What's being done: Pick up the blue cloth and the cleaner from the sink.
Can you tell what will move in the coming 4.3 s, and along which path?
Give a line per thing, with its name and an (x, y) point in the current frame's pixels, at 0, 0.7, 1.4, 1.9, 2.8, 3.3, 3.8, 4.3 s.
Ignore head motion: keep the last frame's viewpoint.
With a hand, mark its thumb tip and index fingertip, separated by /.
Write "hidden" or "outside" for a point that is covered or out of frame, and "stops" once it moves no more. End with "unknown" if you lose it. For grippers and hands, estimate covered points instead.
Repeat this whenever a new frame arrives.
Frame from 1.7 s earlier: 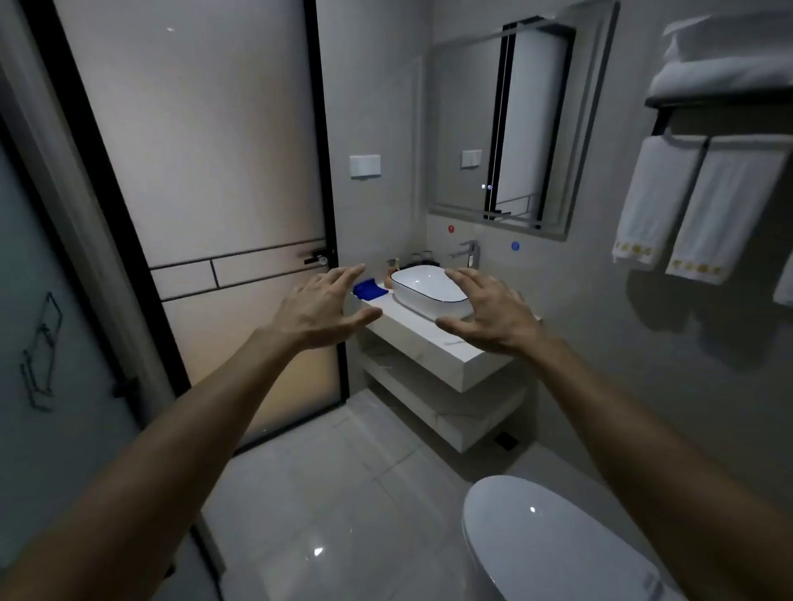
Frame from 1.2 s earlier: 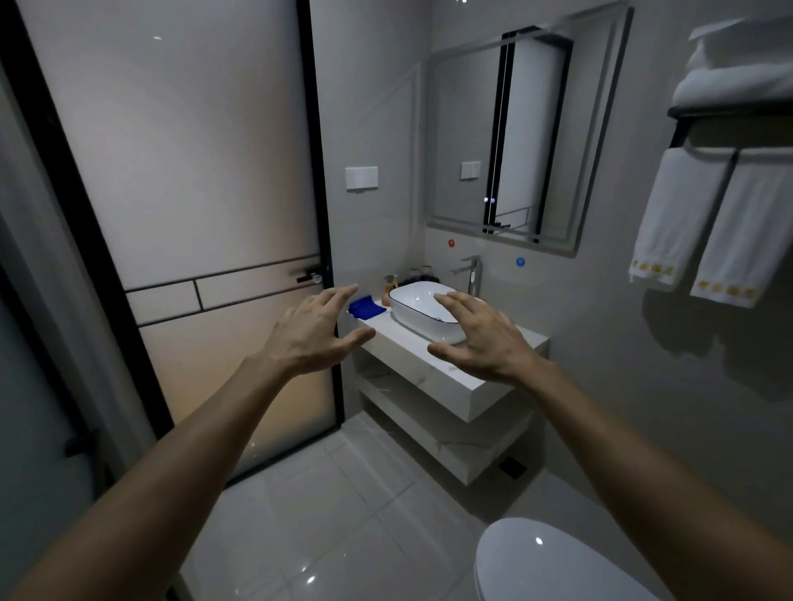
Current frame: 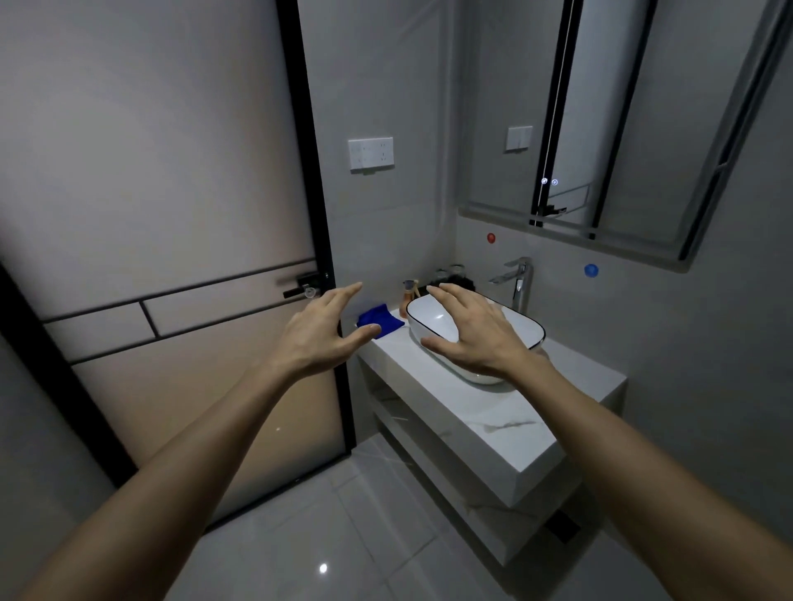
blue cloth: (380, 321) (380, 321) (380, 321) (380, 321) (376, 322) (376, 318) (378, 271) (384, 235)
left hand: (379, 323)/(360, 275) (357, 267)/(347, 241) (372, 255)/(363, 242) (369, 261)/(360, 256) (365, 317)/(359, 321) (366, 317)/(360, 321) (364, 272)/(373, 280) (376, 226)/(370, 233)
right hand: (423, 333)/(430, 282) (388, 282)/(396, 251) (390, 267)/(398, 248) (385, 278)/(389, 266) (384, 313)/(391, 311) (381, 309)/(386, 309) (379, 257)/(387, 255) (390, 224)/(401, 222)

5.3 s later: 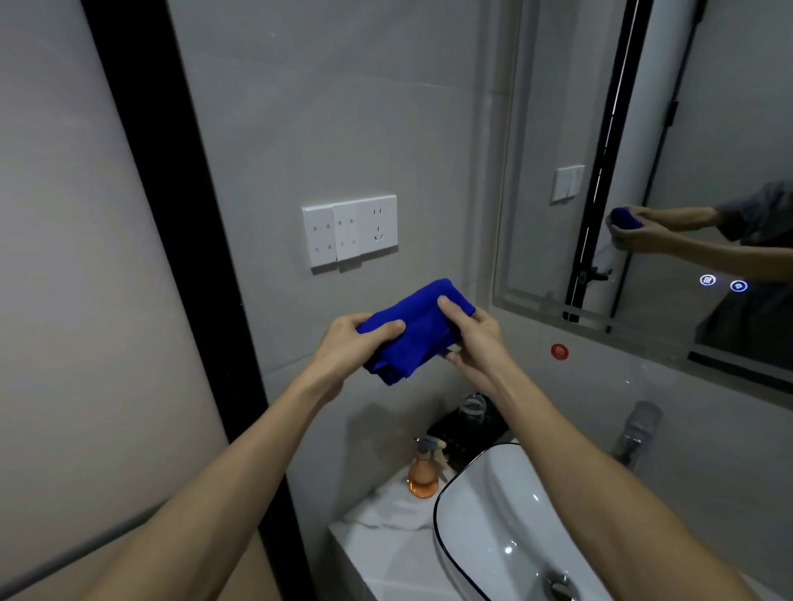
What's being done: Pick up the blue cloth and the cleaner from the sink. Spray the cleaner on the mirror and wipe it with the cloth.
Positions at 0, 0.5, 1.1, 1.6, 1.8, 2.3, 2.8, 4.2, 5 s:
blue cloth: (414, 331) (431, 323) (461, 346) (465, 382) (458, 393) (462, 409) (497, 397) outside outside
orange spray bottle: (424, 472) (424, 472) (424, 472) (424, 472) (424, 472) (426, 470) (431, 455) (772, 235) outside
left hand: (403, 322)/(396, 328) (431, 300)/(423, 309) (425, 341)/(430, 350) (408, 392)/(412, 393) (399, 423)/(405, 414) (429, 457)/(424, 450) (432, 439)/(434, 442) outside outside
right hand: (436, 305)/(440, 305) (464, 304)/(401, 318) (483, 306)/(468, 318) (472, 346)/(465, 354) (466, 360)/(459, 373) (467, 380)/(463, 385) (505, 367)/(501, 378) outside unknown

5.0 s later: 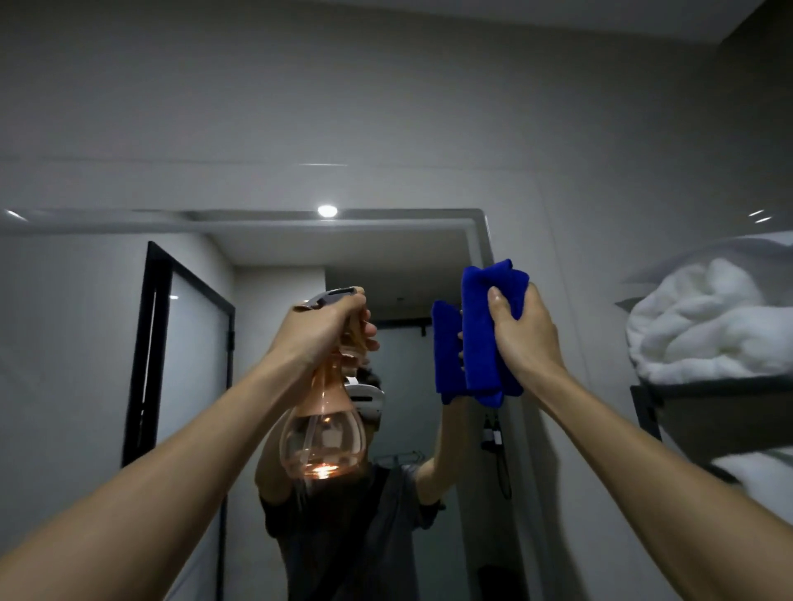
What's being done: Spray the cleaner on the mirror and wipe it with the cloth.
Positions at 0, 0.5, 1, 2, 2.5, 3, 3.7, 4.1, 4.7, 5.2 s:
blue cloth: (489, 332) (486, 300) (400, 340) (402, 308) (472, 240) (413, 335) (423, 334) (425, 293) (315, 363) (365, 234)
orange spray bottle: (323, 403) (333, 383) (281, 382) (303, 383) (297, 380) (294, 382) (168, 409) (172, 414) (151, 407) (150, 412)
left hand: (368, 296)/(372, 316) (368, 291)/(372, 309) (316, 289)/(324, 300) (330, 294)/(340, 308) (321, 292)/(331, 305) (318, 292)/(328, 305) (216, 309)/(227, 329) (201, 317)/(218, 334) (195, 308)/(212, 322) (201, 308)/(214, 325)
right hand: (495, 288)/(497, 291) (494, 267)/(506, 263) (372, 353)/(380, 313) (378, 315)/(385, 282) (454, 218)/(477, 200) (392, 344)/(398, 304) (403, 339)/(416, 303) (406, 280)/(432, 262) (292, 378)/(295, 332) (339, 210)/(364, 191)

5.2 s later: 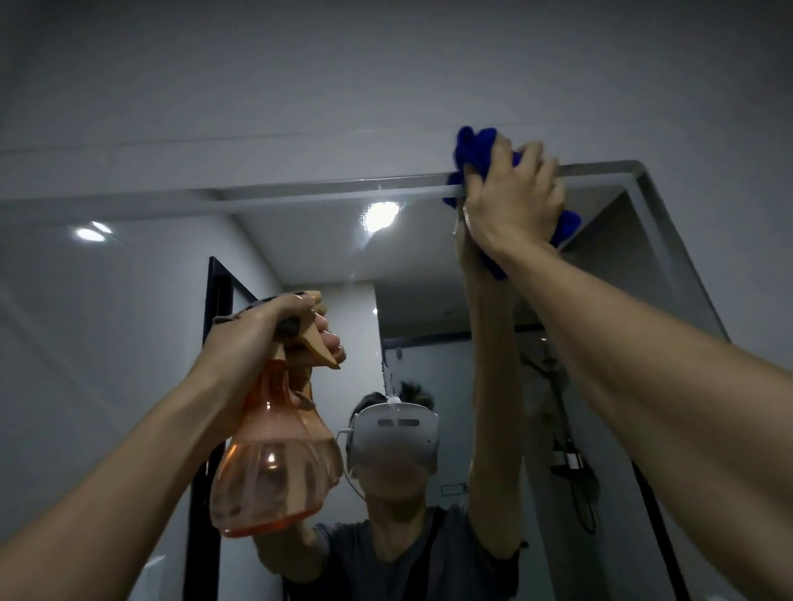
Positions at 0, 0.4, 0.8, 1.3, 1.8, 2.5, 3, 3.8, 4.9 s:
blue cloth: (502, 196) (428, 313) (507, 261) (409, 256) (415, 328) (410, 330) (257, 303) (308, 201) (262, 278)
orange spray bottle: (269, 434) (266, 435) (270, 433) (276, 429) (176, 447) (24, 472) (18, 487) (22, 483) (24, 478)
left hand: (317, 295)/(330, 318) (314, 298)/(323, 325) (313, 300)/(329, 321) (314, 301)/(331, 324) (236, 298)/(255, 324) (109, 318)/(145, 345) (77, 332)/(127, 351) (88, 331)/(123, 357) (89, 327)/(127, 352)
right hand: (472, 166)/(500, 142) (398, 330)/(403, 281) (480, 257)/(500, 223) (379, 261)/(397, 222) (381, 343)/(400, 294) (379, 338)/(401, 289) (216, 314)/(239, 269) (276, 193)/(297, 158) (223, 277)/(250, 238)

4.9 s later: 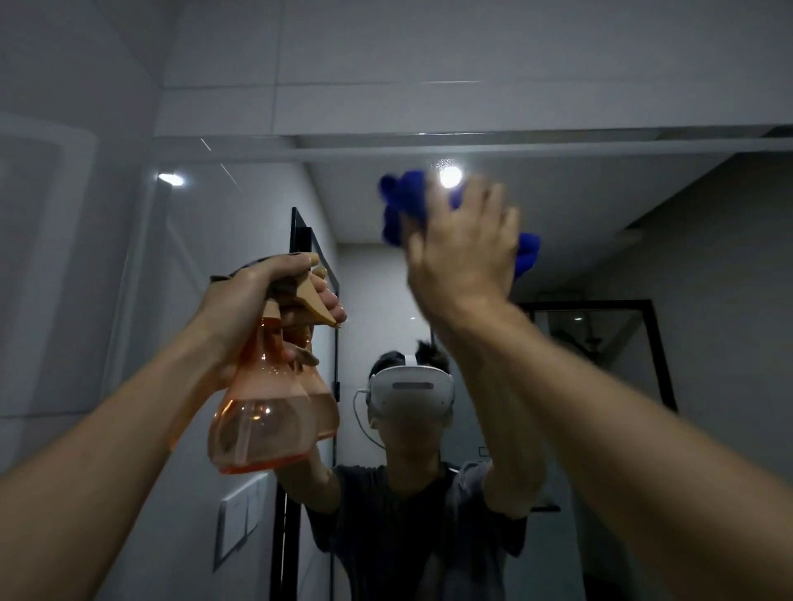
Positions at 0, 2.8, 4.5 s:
blue cloth: (444, 223) (159, 312) outside
orange spray bottle: (264, 382) (53, 543) (583, 519)
left hand: (310, 256)/(329, 283) (122, 380)/(156, 403) (615, 369)/(608, 390)
right hand: (410, 219)/(434, 183) (122, 351)/(115, 301) outside

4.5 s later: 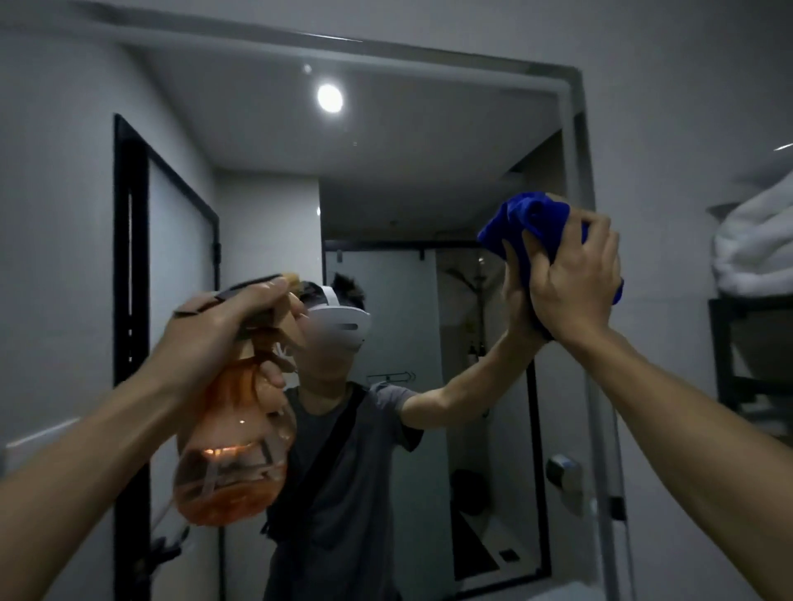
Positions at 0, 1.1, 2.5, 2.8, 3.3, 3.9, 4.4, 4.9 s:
blue cloth: (549, 242) (591, 299) (534, 415) (546, 272) (508, 454) (411, 298) (361, 466) (336, 323)
orange spray bottle: (232, 421) (423, 524) (381, 527) (385, 532) (288, 572) outside outside outside
left hand: (286, 285)/(302, 307) (462, 378)/(474, 393) (397, 383)/(416, 406) (411, 383)/(417, 409) (333, 397)/(350, 426) (147, 418)/(175, 434) (135, 445)/(168, 453) (129, 450)/(161, 458)
right hand: (535, 233)/(563, 205) (573, 290)/(596, 258) (508, 431)/(507, 383) (525, 263)/(547, 227) (487, 475)/(491, 416) (379, 294)/(407, 254) (347, 492)/(326, 430) (302, 336)/(317, 279)

